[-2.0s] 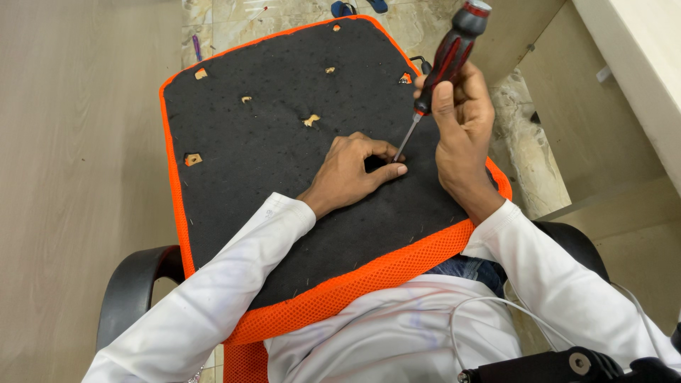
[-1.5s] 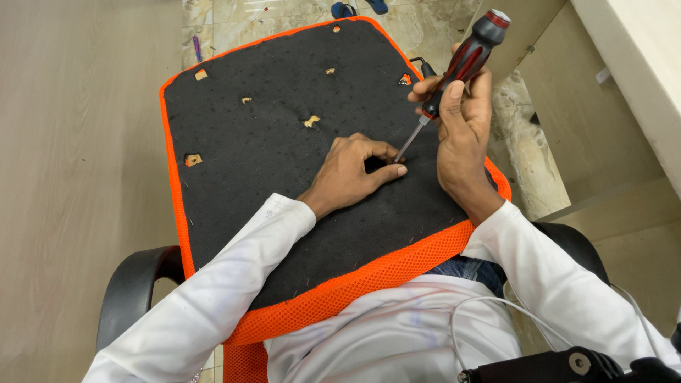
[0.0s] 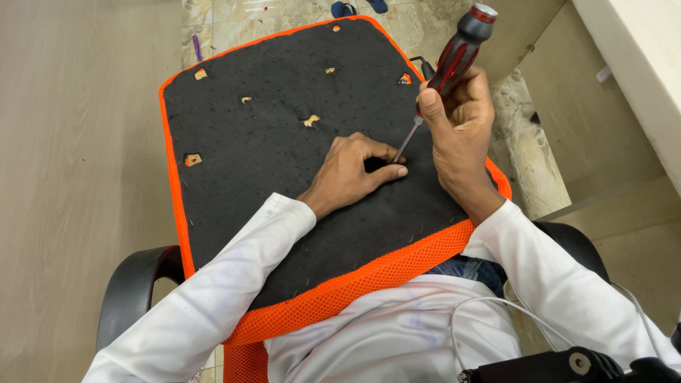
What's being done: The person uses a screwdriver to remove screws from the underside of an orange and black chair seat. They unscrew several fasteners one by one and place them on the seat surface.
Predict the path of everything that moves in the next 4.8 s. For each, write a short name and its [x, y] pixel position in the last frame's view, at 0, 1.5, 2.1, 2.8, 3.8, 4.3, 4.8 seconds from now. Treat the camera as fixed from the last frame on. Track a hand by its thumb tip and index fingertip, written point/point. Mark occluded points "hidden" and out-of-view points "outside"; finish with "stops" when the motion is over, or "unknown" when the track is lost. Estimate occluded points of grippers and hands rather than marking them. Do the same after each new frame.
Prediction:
red and black screwdriver: [443, 81] [447, 81] [442, 79] [456, 85] [445, 81] stops
right hand: [426, 91]/[439, 71] [435, 88]/[454, 57] [434, 85]/[441, 63] [438, 86]/[459, 52] [442, 81]/[448, 61] [445, 78]/[452, 57] [446, 83]/[449, 56]

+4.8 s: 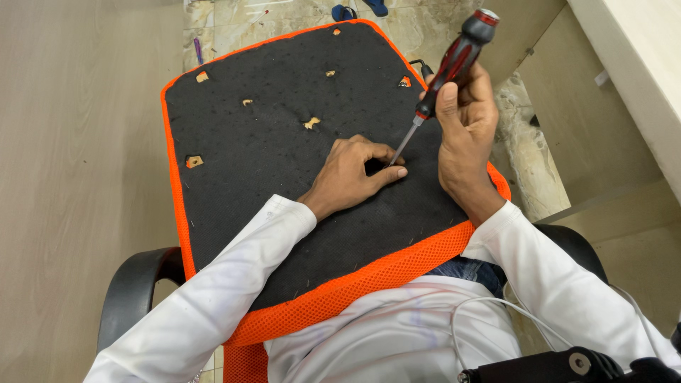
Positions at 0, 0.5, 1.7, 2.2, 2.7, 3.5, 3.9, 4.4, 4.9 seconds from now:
red and black screwdriver: [442, 85] [445, 94] [440, 89] [440, 95] [443, 98] [431, 96] [424, 94] [433, 96] [434, 96]
dark metal screw: hidden hidden [387, 157] hidden hidden hidden hidden hidden [319, 164]
left hand: [404, 174]/[400, 163] [403, 172]/[399, 162] [388, 158]/[389, 151] [396, 171]/[392, 165] [398, 176]/[390, 163] [401, 174]/[392, 166] [401, 174]/[397, 161] [403, 174]/[392, 163] [406, 175]/[381, 166]
right hand: [446, 85]/[448, 58] [456, 85]/[453, 54] [445, 86]/[459, 54] [440, 91]/[454, 51] [434, 96]/[463, 59] [421, 96]/[441, 63] [410, 102]/[438, 66] [427, 90]/[440, 67] [436, 90]/[440, 62]

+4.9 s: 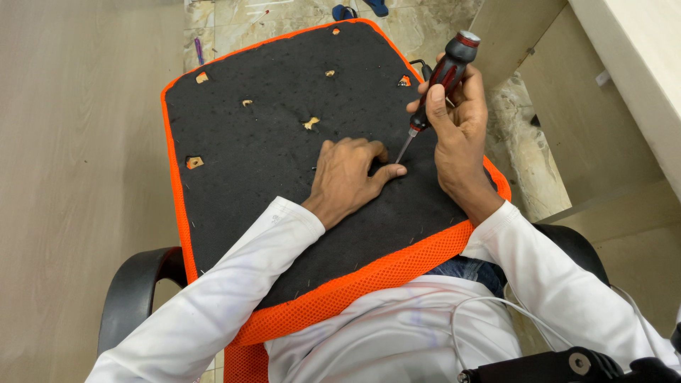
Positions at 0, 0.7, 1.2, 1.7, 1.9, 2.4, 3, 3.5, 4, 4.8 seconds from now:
left hand: [406, 175]/[381, 166] [402, 173]/[398, 158] [400, 174]/[399, 155] [401, 174]/[399, 160] [400, 175]/[398, 161] [401, 176]/[398, 162] [403, 163]/[403, 143] [387, 161]/[393, 155] [356, 140]/[359, 135] [418, 121]/[437, 118]
right hand: [435, 89]/[439, 61] [437, 88]/[450, 54] [440, 87]/[449, 56] [426, 89]/[450, 74] [449, 88]/[456, 66] [433, 94]/[451, 64] [447, 89]/[452, 58] [433, 89]/[441, 59] [433, 88]/[438, 61] [452, 84]/[463, 51]

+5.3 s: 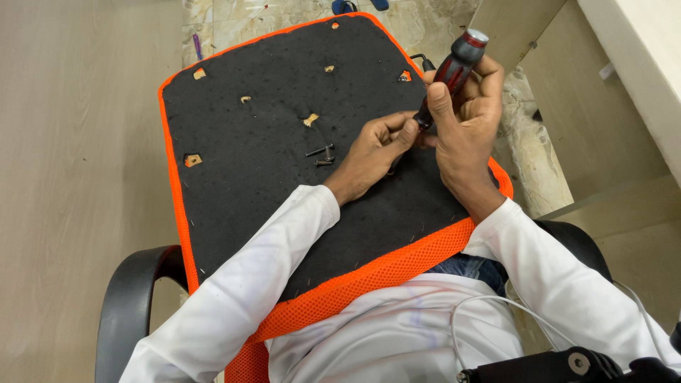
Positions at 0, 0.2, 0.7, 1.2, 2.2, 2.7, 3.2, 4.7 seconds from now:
right hand: [436, 89]/[457, 62] [444, 76]/[452, 63] [449, 79]/[450, 47] [438, 80]/[442, 53] [430, 85]/[441, 61] [443, 80]/[450, 55] [457, 84]/[456, 54] [449, 79]/[451, 55]

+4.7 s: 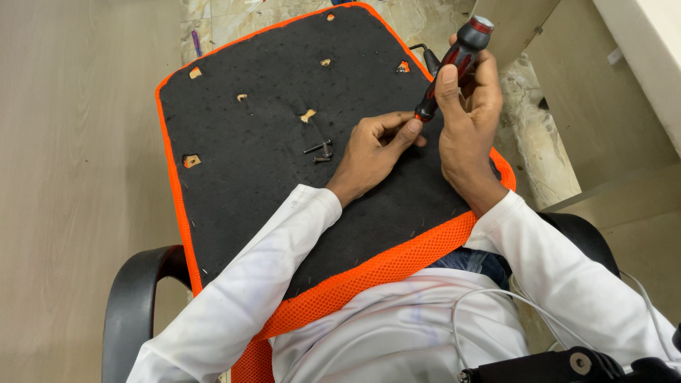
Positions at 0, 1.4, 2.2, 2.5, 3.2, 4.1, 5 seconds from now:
right hand: [447, 69]/[450, 44] [452, 64]/[450, 56] [440, 70]/[450, 45] [453, 73]/[451, 49] [444, 68]/[448, 50] [462, 64]/[447, 54] [452, 65]/[449, 50]

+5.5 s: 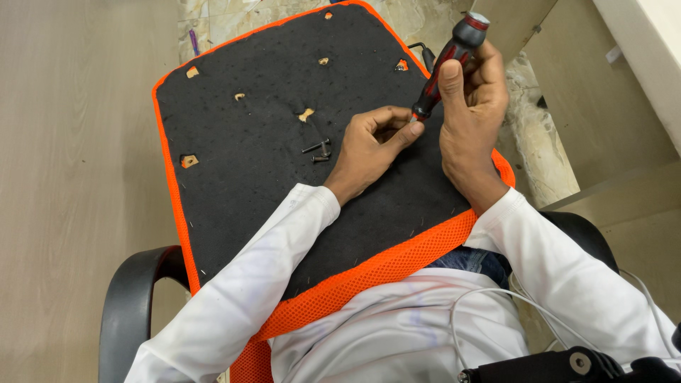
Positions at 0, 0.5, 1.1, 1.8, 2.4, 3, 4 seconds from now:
right hand: [453, 62]/[458, 36] [462, 71]/[455, 49] [468, 61]/[452, 40] [461, 67]/[449, 43] [479, 65]/[452, 43] [475, 63]/[443, 51] [482, 65]/[459, 45]

